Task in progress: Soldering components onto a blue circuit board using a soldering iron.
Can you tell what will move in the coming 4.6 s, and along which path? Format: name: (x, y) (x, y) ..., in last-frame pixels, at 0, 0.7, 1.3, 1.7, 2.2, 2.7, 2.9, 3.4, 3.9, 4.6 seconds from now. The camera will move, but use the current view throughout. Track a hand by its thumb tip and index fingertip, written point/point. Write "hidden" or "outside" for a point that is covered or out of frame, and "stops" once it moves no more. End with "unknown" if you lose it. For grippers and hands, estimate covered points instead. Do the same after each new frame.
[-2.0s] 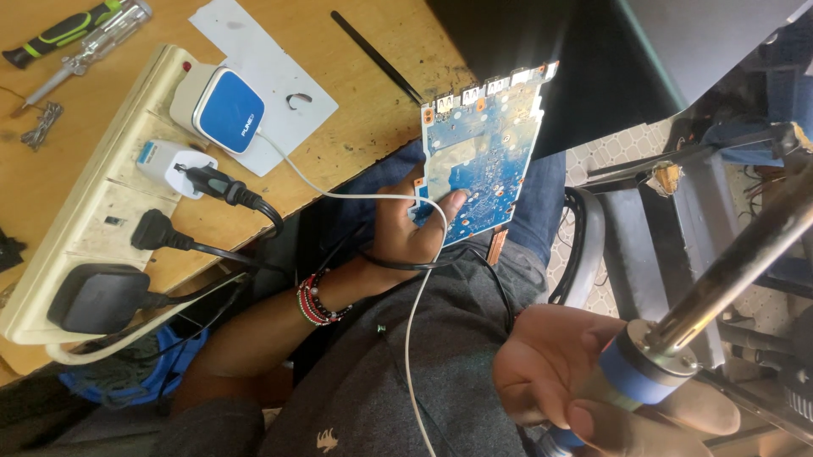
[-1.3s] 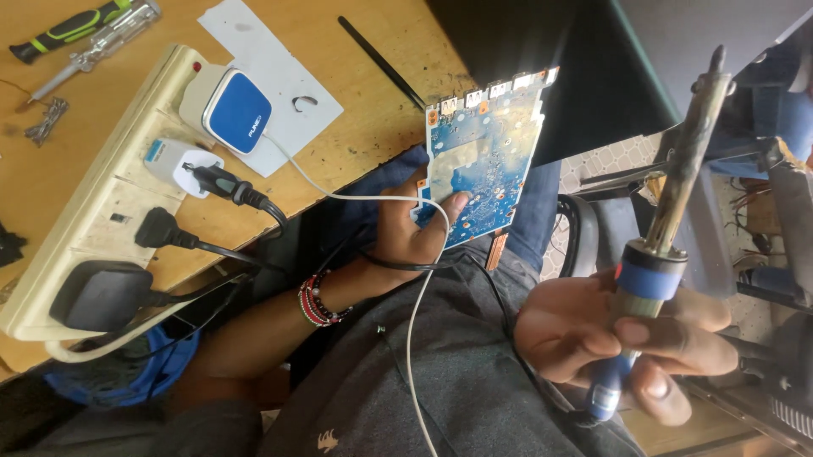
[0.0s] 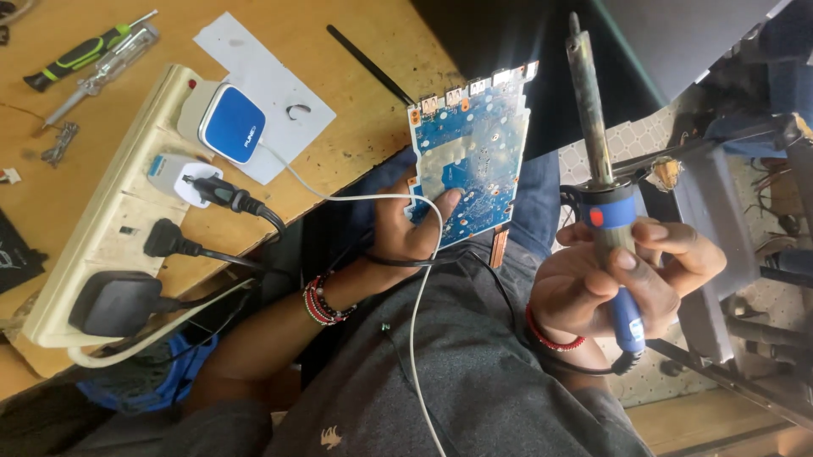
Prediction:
right hand: (609, 282)/(619, 254) (600, 279)/(604, 250) (587, 278)/(593, 250) (582, 281)/(589, 252) (572, 269)/(592, 260) (577, 267)/(597, 262) (581, 274)/(603, 266) (557, 263)/(580, 256) (550, 262)/(569, 255) (550, 266)/(566, 255)

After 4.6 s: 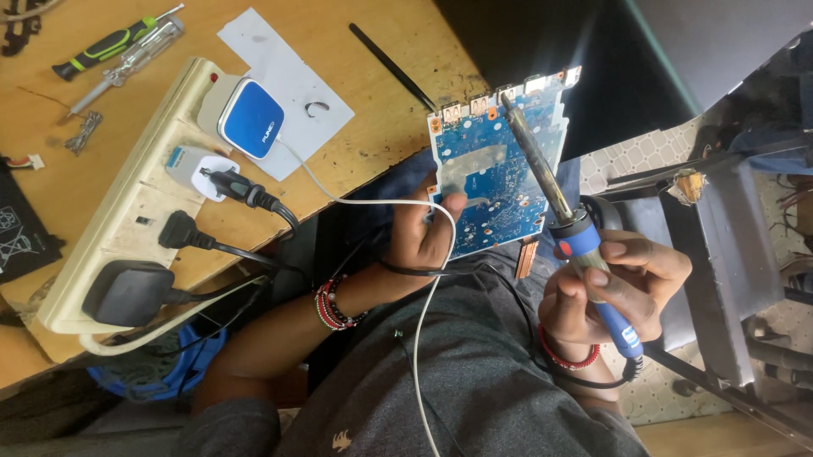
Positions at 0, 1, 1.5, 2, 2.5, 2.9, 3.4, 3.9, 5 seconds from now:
blue and grey soldering iron: (575, 237) (575, 237) (575, 237) (575, 237) (575, 237) (575, 237) (575, 237) (575, 237) (437, 73)
left hand: (463, 202)/(465, 180) (459, 192)/(468, 172) (463, 197)/(470, 183) (463, 197)/(467, 186) (463, 198)/(467, 183) (458, 189)/(465, 171) (459, 206)/(447, 156) (480, 238)/(434, 140) (454, 223)/(458, 176)
right hand: (573, 281)/(590, 271) (532, 309)/(562, 273) (553, 356)/(561, 290) (595, 376)/(570, 332) (596, 347)/(589, 323) (544, 311)/(552, 296) (481, 218)/(492, 226) (473, 236)/(478, 220) (452, 172)/(436, 126)

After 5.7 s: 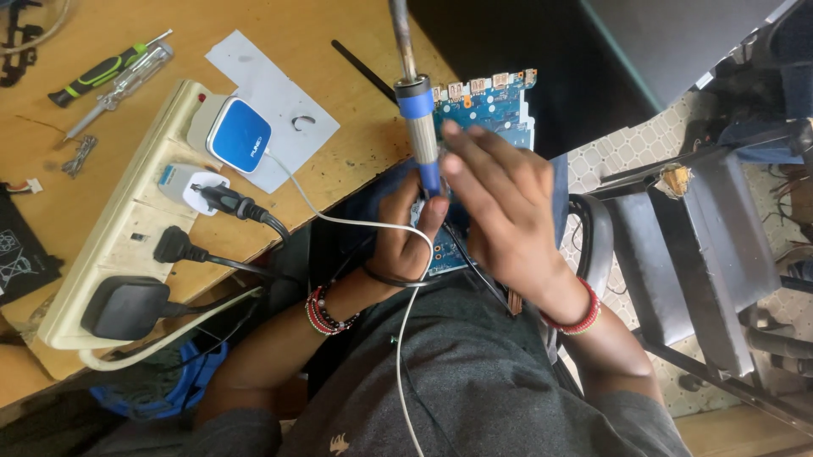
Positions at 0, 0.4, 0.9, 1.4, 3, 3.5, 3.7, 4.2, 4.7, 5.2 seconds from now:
left hand: (444, 199)/(443, 187) (447, 196)/(447, 187) (451, 193)/(451, 192) (452, 191)/(451, 193) (467, 205)/(465, 201) (461, 195)/(458, 192) (457, 196)/(456, 195) (460, 192)/(456, 188) (450, 207)/(442, 173) (452, 214)/(454, 184)
right hand: (461, 189)/(449, 155) (714, 434)/(722, 419) (694, 406)/(698, 401) (690, 437)/(695, 432) unknown

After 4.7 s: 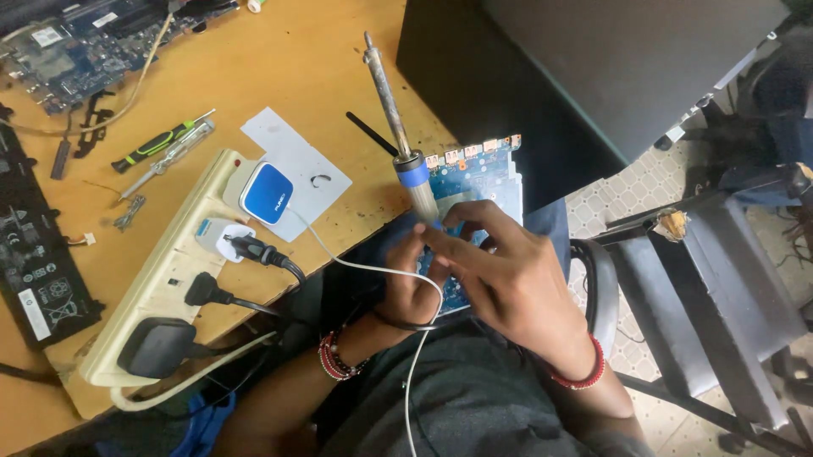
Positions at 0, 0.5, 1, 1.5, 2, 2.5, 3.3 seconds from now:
left hand: (448, 256)/(438, 226) (450, 262)/(451, 235) (448, 271)/(452, 243) (459, 269)/(443, 246) (460, 297)/(445, 244) (396, 298)/(444, 243) (401, 301)/(448, 249)
right hand: (450, 262)/(425, 232) (432, 264)/(417, 235) (464, 238)/(452, 225) (577, 256)/(595, 241) (656, 286)/(690, 266) (610, 250)/(668, 242) (618, 256)/(645, 234)

